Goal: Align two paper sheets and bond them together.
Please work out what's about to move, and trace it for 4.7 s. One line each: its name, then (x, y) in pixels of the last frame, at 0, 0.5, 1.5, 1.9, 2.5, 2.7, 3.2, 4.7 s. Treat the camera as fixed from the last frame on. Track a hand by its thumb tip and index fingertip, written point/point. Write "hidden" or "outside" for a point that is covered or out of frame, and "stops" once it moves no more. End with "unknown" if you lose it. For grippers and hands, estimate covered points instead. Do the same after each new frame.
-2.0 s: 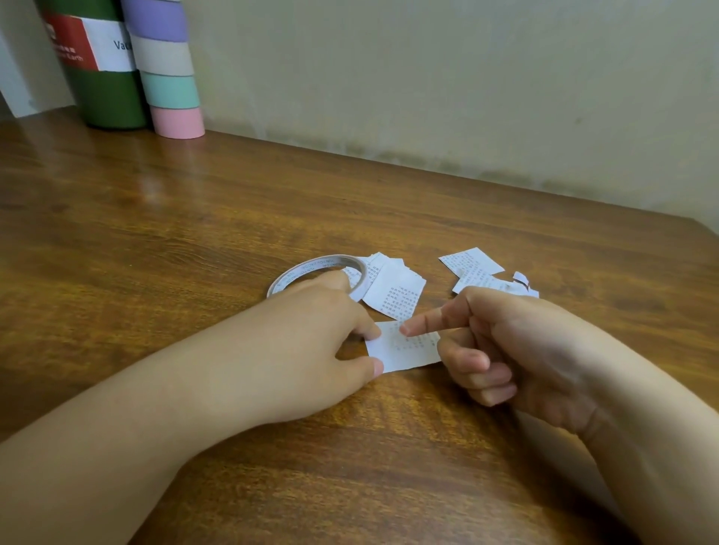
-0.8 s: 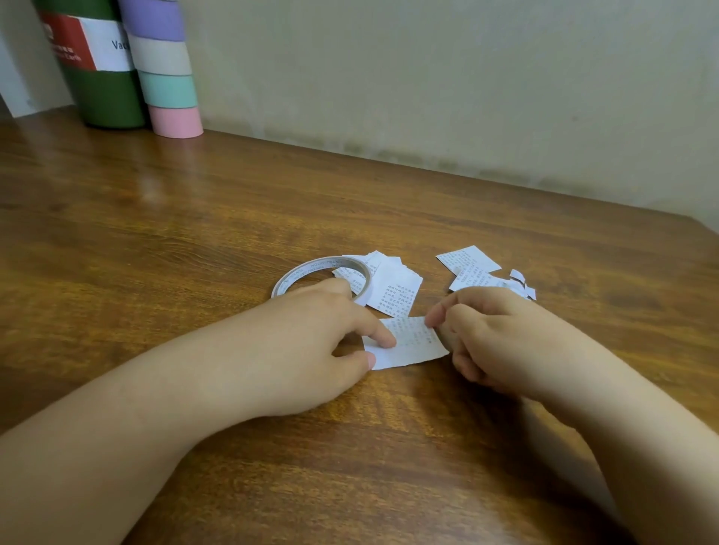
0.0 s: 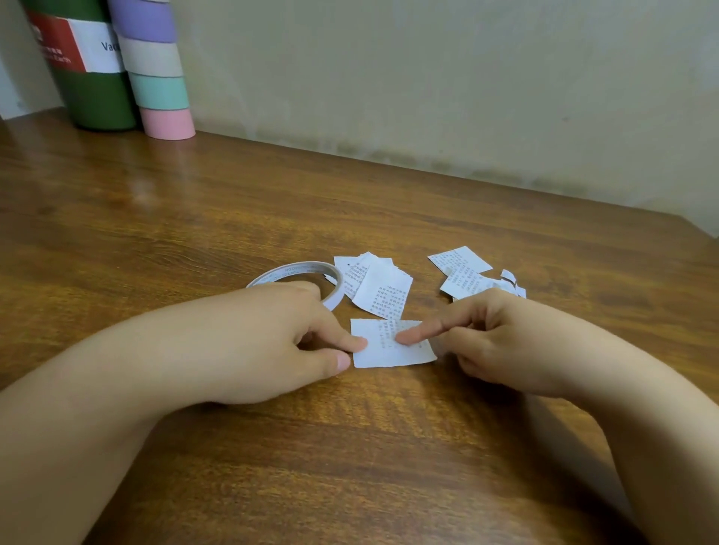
white tape roll: (297, 285) (294, 285) (295, 278) (312, 290) (309, 290) stops
small printed paper sheet: (392, 343) (393, 345) (390, 344) (376, 346) (365, 350) hidden hidden hidden
small printed paper sheet: (382, 291) (380, 293) (453, 247) (426, 324) (402, 341) stops
left hand: (366, 341)/(394, 326) (368, 343)/(390, 324) (357, 319)/(385, 294) (370, 335)/(400, 303) (367, 336)/(392, 305) (362, 334)/(385, 308) (362, 327)/(382, 304) (360, 332)/(396, 314)
right hand: (435, 325)/(390, 337) (395, 292)/(397, 282) (492, 222)/(482, 242) (436, 293)/(449, 320) (419, 305)/(427, 326) (416, 306)/(422, 326) stops

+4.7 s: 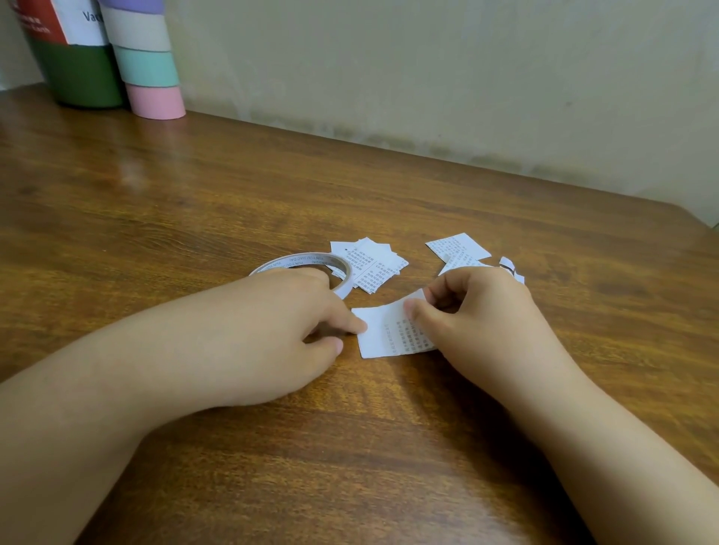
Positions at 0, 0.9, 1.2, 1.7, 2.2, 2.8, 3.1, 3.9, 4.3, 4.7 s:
white tape roll: (303, 271) (302, 272) (301, 271) (300, 272) (301, 273) (327, 266) (320, 259) (310, 241) stops
small printed paper sheet: hidden (401, 354) (410, 350) (414, 343) (395, 323) (363, 289) (358, 292) hidden hidden hidden
small printed paper sheet: (394, 327) (397, 325) (397, 326) (395, 326) (394, 324) (413, 259) (409, 255) (401, 257) stops
left hand: (357, 319)/(394, 300) (353, 315)/(391, 305) (353, 315)/(390, 307) (353, 313)/(389, 302) (362, 312)/(398, 295) (382, 255)/(385, 245) (393, 242)/(371, 267) (373, 223)/(363, 268) (387, 223)/(358, 271) (381, 252)/(386, 241)
right hand: (410, 290)/(417, 313) (422, 296)/(435, 317) (421, 305)/(435, 325) (421, 310)/(426, 331) (413, 298)/(421, 320) (443, 247)/(444, 264) (442, 241)/(441, 264) (428, 253)/(458, 292) (429, 247)/(451, 288) (427, 251)/(450, 289)

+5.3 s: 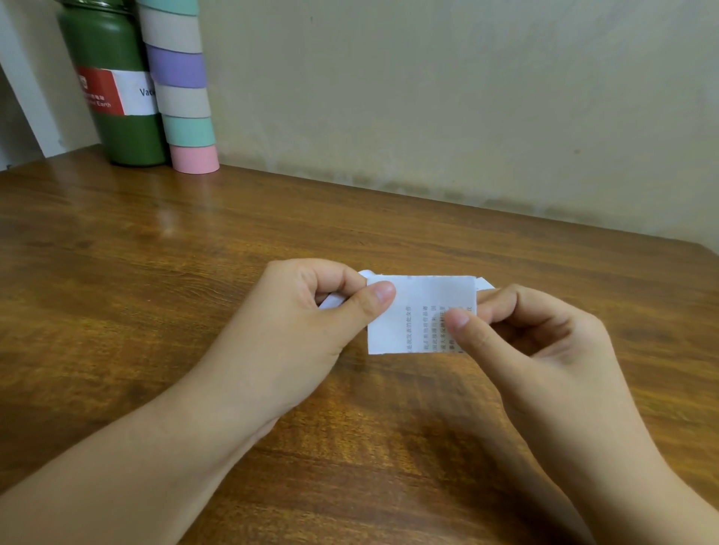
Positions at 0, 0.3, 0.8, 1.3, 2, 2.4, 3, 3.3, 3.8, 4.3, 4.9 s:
white tape roll: (336, 299) (335, 299) (337, 298) (344, 294) (345, 295) (339, 302) (351, 305) (349, 307) (336, 283) (371, 306) (382, 337)
small printed paper sheet: (421, 315) (420, 313) (421, 312) (424, 310) (426, 312) (436, 329) (431, 326) (435, 324) (450, 312) (438, 309) (439, 301)
left hand: (406, 283)/(388, 322) (397, 285)/(388, 324) (400, 281)/(392, 313) (405, 283)/(390, 298) (409, 287)/(389, 305) (420, 290)/(408, 308) (400, 300)/(407, 311) (407, 301)/(414, 305) (384, 288)/(406, 278) (434, 304)/(421, 302) (413, 295)/(418, 298)
right hand: (439, 312)/(472, 345) (442, 310)/(474, 347) (441, 308)/(476, 346) (452, 303)/(485, 332) (467, 306)/(453, 295) (455, 300)/(453, 327) (443, 313)/(450, 362) (443, 311)/(451, 364) (452, 314)/(453, 337) (485, 258)/(452, 305) (468, 299)/(483, 358)

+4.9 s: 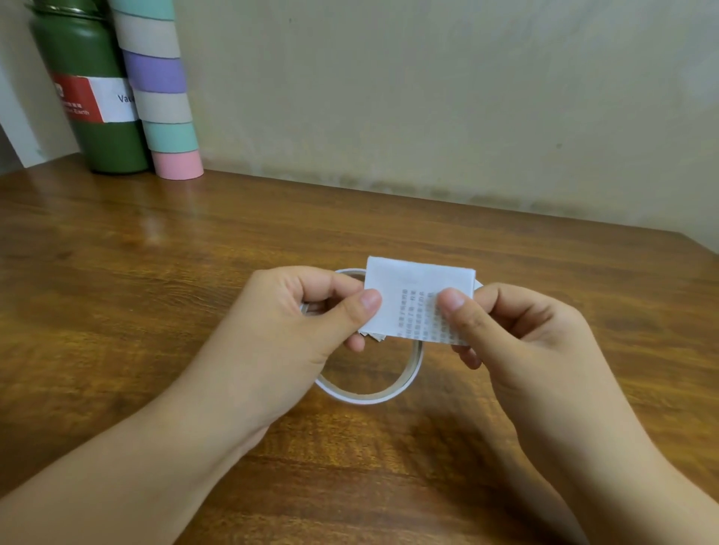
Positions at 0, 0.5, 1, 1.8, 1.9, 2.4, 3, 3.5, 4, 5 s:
white tape roll: (363, 338) (366, 336) (355, 335) (320, 264) (299, 241) (319, 314) (305, 318) stops
small printed paper sheet: (418, 300) (417, 303) (418, 300) (434, 342) (425, 376) (403, 397) (391, 403) (386, 405) stops
left hand: (392, 294)/(398, 298) (379, 302)/(390, 314) (384, 273)/(394, 308) (385, 299)/(386, 286) (350, 303)/(369, 290) (398, 366)/(374, 383) (389, 384)/(366, 379) (387, 390)/(370, 380) stops
right hand: (446, 296)/(463, 355) (446, 293)/(465, 352) (453, 291)/(463, 353) (417, 330)/(410, 351) (408, 356)/(416, 387) (386, 383)/(423, 397) (395, 365)/(408, 382) (382, 380)/(391, 392) (376, 378)/(388, 391) (382, 371)/(393, 385)

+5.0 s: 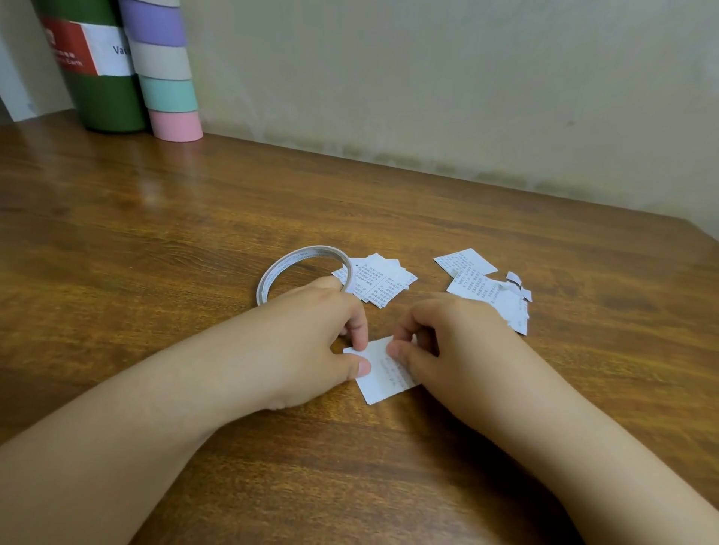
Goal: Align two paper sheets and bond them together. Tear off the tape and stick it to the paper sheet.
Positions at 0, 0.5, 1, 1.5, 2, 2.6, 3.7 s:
white tape roll: (304, 281) (305, 280) (305, 280) (300, 262) (328, 252) (403, 263) (391, 259)
small printed paper sheet: (384, 369) (376, 371) (389, 366) (396, 377) (495, 291) (483, 294) (483, 294)
left hand: (382, 355)/(374, 344) (381, 356)/(373, 343) (381, 355)/(372, 344) (364, 295)/(381, 256) (329, 257)/(351, 221) (409, 298)/(434, 284) (415, 273)/(426, 288)
right hand: (383, 335)/(394, 348) (373, 363)/(385, 370) (383, 362)/(386, 322) (388, 383)/(413, 349) (489, 284)/(509, 261) (430, 268)/(424, 237) (412, 277)/(413, 267)

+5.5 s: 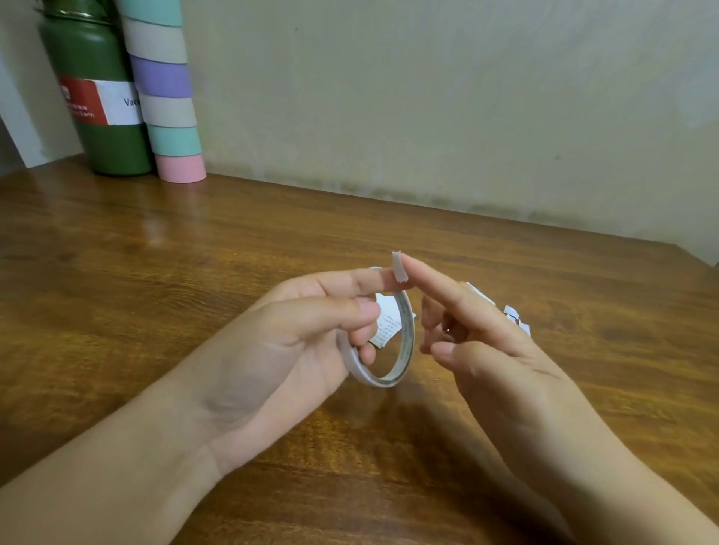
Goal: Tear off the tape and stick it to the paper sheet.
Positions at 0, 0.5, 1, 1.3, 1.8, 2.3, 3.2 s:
white tape roll: (377, 331) (372, 331) (366, 331) (367, 334) (353, 325) (379, 317) (383, 317)
small piece of white tape: (400, 266) (392, 277) (385, 288) (394, 294) (394, 287) (431, 305) (433, 304)

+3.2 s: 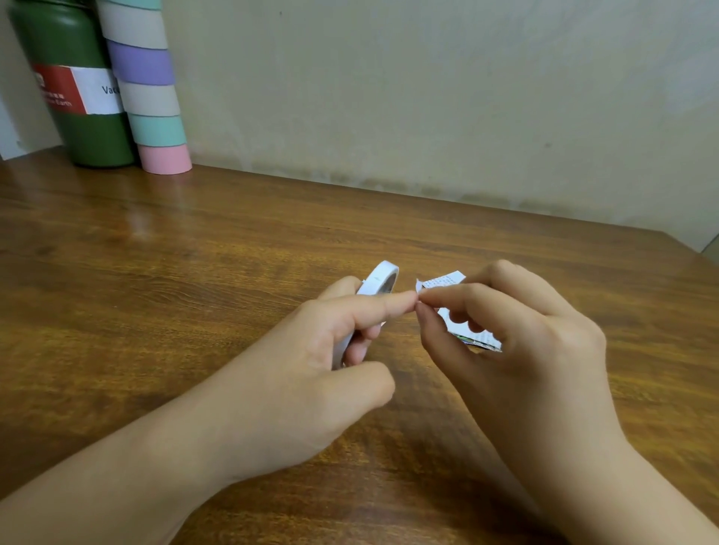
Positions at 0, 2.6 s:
white tape roll: (367, 303) (382, 323)
left hand: (400, 393)/(457, 290) (389, 423)/(452, 299)
right hand: (431, 296)/(429, 302) (444, 292)/(449, 315)

